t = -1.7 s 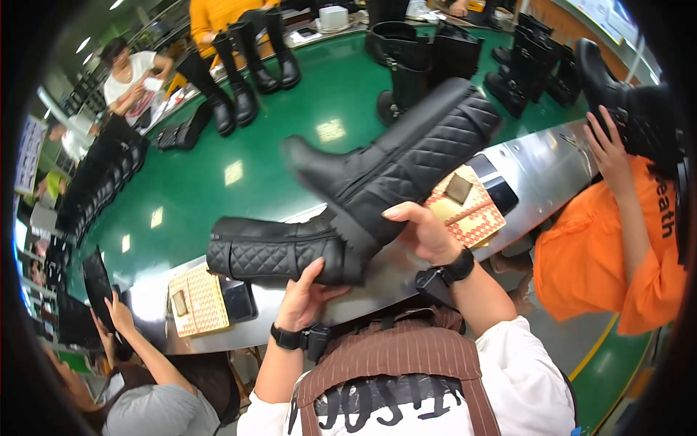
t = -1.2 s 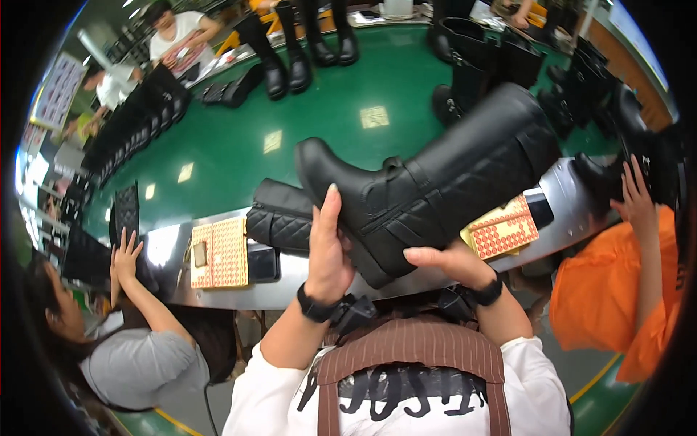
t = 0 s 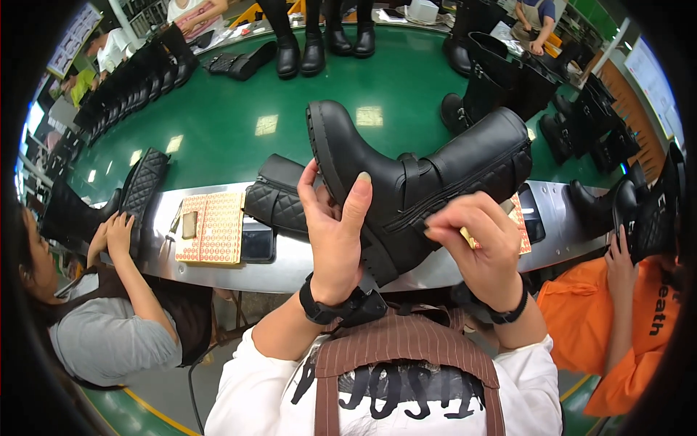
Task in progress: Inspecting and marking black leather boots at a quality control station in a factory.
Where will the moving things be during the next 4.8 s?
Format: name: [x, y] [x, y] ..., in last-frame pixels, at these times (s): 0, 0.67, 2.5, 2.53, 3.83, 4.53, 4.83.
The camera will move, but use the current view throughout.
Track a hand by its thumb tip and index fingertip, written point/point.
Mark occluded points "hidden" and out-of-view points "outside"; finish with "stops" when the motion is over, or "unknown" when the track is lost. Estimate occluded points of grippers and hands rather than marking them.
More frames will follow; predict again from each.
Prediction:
black quilted leather boot: [416, 187] [426, 194] [406, 181] [410, 180] [417, 158] [397, 170] [397, 170]
left hand: [362, 179]/[326, 158] [381, 193]/[334, 163] [299, 183]/[322, 167] [297, 183]/[321, 166] [305, 158]/[345, 151] [291, 133]/[313, 134] [291, 137]/[313, 136]
right hand: [428, 232]/[440, 223] [428, 239]/[425, 226] [524, 221]/[536, 200] [525, 223]/[536, 203] [529, 264]/[536, 257] [549, 235]/[554, 233] [543, 236]/[545, 230]

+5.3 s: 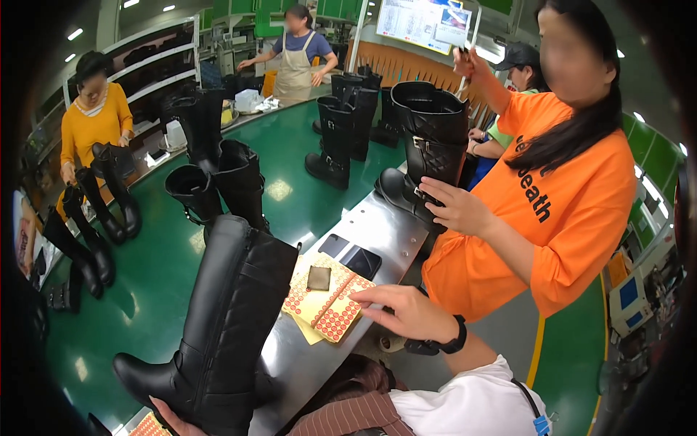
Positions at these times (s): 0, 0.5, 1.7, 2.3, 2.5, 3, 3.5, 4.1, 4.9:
black quilted leather boot: [227, 325] [227, 328] [210, 346] [212, 346] [211, 346] [212, 346] [222, 333] [218, 315] [229, 318]
metal thread snips: hidden hidden hidden hidden hidden hidden [316, 243] [372, 236] [410, 230]
left hand: [146, 387]/[155, 361] [147, 401]/[158, 367] [174, 379]/[168, 365] [192, 379]/[166, 371] [194, 378]/[166, 371] [192, 379]/[168, 370] [180, 387]/[161, 370] [163, 383]/[170, 353] [170, 378]/[177, 355]
right hand: [366, 308]/[356, 294] outside [238, 383]/[212, 373] [229, 376]/[226, 369] [229, 373]/[228, 369] [232, 358]/[236, 356] [267, 377]/[268, 370] [392, 211]/[405, 202] [419, 187]/[415, 195]

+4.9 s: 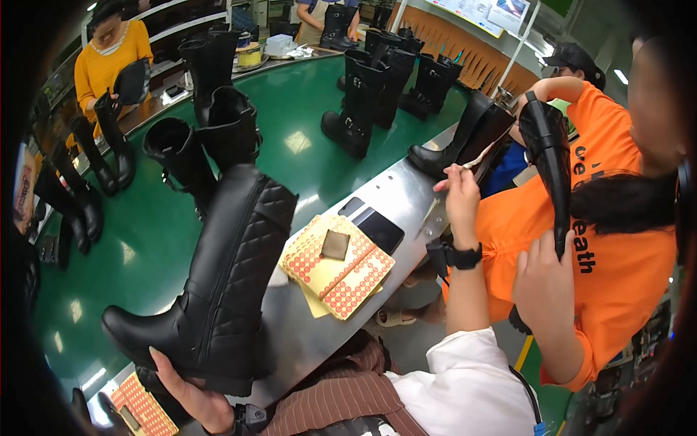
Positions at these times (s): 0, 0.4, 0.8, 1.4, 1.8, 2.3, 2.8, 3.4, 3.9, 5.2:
black quilted leather boot: [223, 286] [230, 297] [234, 307] [202, 321] [208, 331] [200, 341] [189, 349] [210, 367] hidden [217, 378]
metal thread snips: [436, 207] [425, 248] [413, 267] [296, 282] [291, 285] [256, 358] [226, 384] [227, 376] [228, 377] [236, 384]
left hand: [152, 354]/[162, 324] [154, 371]/[162, 340] [158, 373]/[164, 338] [148, 388]/[148, 356] [158, 377]/[154, 356] [167, 382]/[155, 360] [174, 400]/[149, 373] [163, 390]/[153, 359] unknown
right hand: [455, 163]/[448, 170] [443, 211]/[436, 211] [409, 268]/[413, 257] [312, 288]/[322, 272] [307, 291]/[307, 281] [289, 346]/[282, 335] [250, 383]/[250, 362] [245, 375]/[232, 355] [243, 375]/[232, 354] [256, 382]/[253, 361]

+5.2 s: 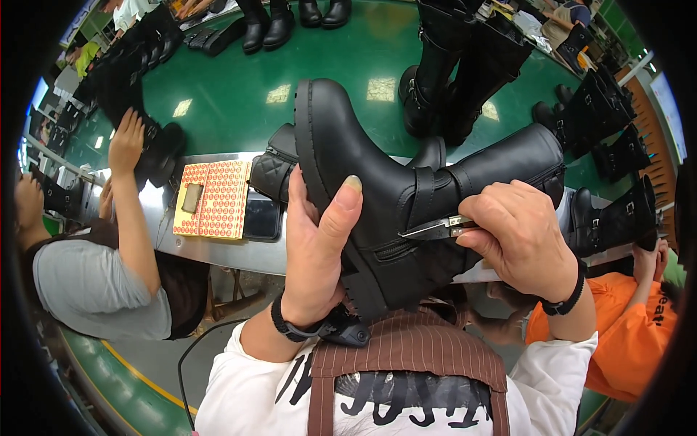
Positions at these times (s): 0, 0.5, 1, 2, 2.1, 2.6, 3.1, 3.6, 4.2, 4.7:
black quilted leather boot: [425, 207] [428, 205] [434, 192] [450, 213] [452, 213] stops
metal thread snips: [440, 228] [525, 203] [429, 228] [461, 229] [462, 229] [484, 230] [469, 234] [470, 236] [467, 232] [501, 221]
left hand: [348, 181]/[356, 158] [360, 182]/[350, 153] [384, 175]/[350, 153] [386, 187]/[368, 153] [386, 188]/[369, 151] [380, 186]/[389, 167] [394, 193]/[381, 162] [396, 195]/[387, 165] [380, 180]/[404, 169] [382, 168]/[405, 167]
right hand: [454, 242]/[472, 220] [498, 227]/[507, 204] [434, 223]/[436, 211] [461, 246]/[483, 221] [462, 245]/[484, 221] [477, 248]/[499, 225] [467, 248]/[493, 229] [469, 250]/[494, 230] [469, 248]/[493, 229] [500, 228]/[505, 191]

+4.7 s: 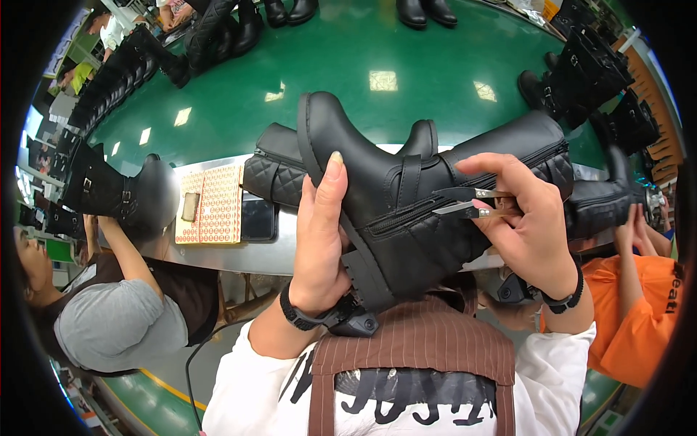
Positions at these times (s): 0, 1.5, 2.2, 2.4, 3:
black quilted leather boot: [423, 198] [379, 148] [368, 146] [358, 142] [362, 139]
metal thread snips: [474, 203] [451, 279] [481, 243] [483, 231] [517, 113]
left hand: [333, 160]/[364, 156] [242, 167]/[282, 139] [235, 168]/[274, 143] [226, 173]/[265, 147] [223, 175]/[264, 145]
right hand: [474, 210]/[473, 169] [465, 287]/[482, 266] [485, 266]/[497, 245] [495, 251]/[505, 233] [528, 133]/[534, 130]

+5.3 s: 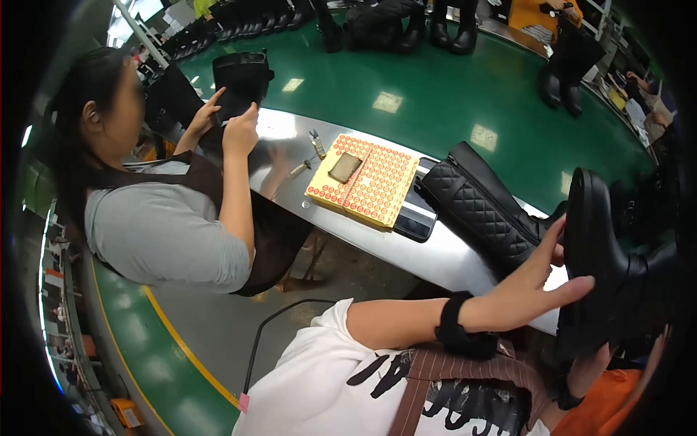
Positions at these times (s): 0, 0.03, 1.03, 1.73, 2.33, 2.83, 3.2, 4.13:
black quilted leather boot: [626, 278] [624, 278] [614, 239] [611, 230] [606, 229] [595, 234] [588, 239] [579, 237]
left hand: [579, 278]/[557, 215] [569, 280]/[555, 221] [262, 119]/[220, 138] [274, 127]/[262, 127] [253, 151]/[287, 139] [304, 136]/[333, 149] [323, 138]/[321, 136] [300, 161]/[294, 161]
right hand: [604, 345]/[604, 322] [603, 342]/[602, 322] [590, 289]/[586, 284] [588, 278]/[586, 274] [585, 284]/[591, 263] [581, 291]/[588, 268] [579, 295]/[583, 274] [559, 295]/[571, 260]

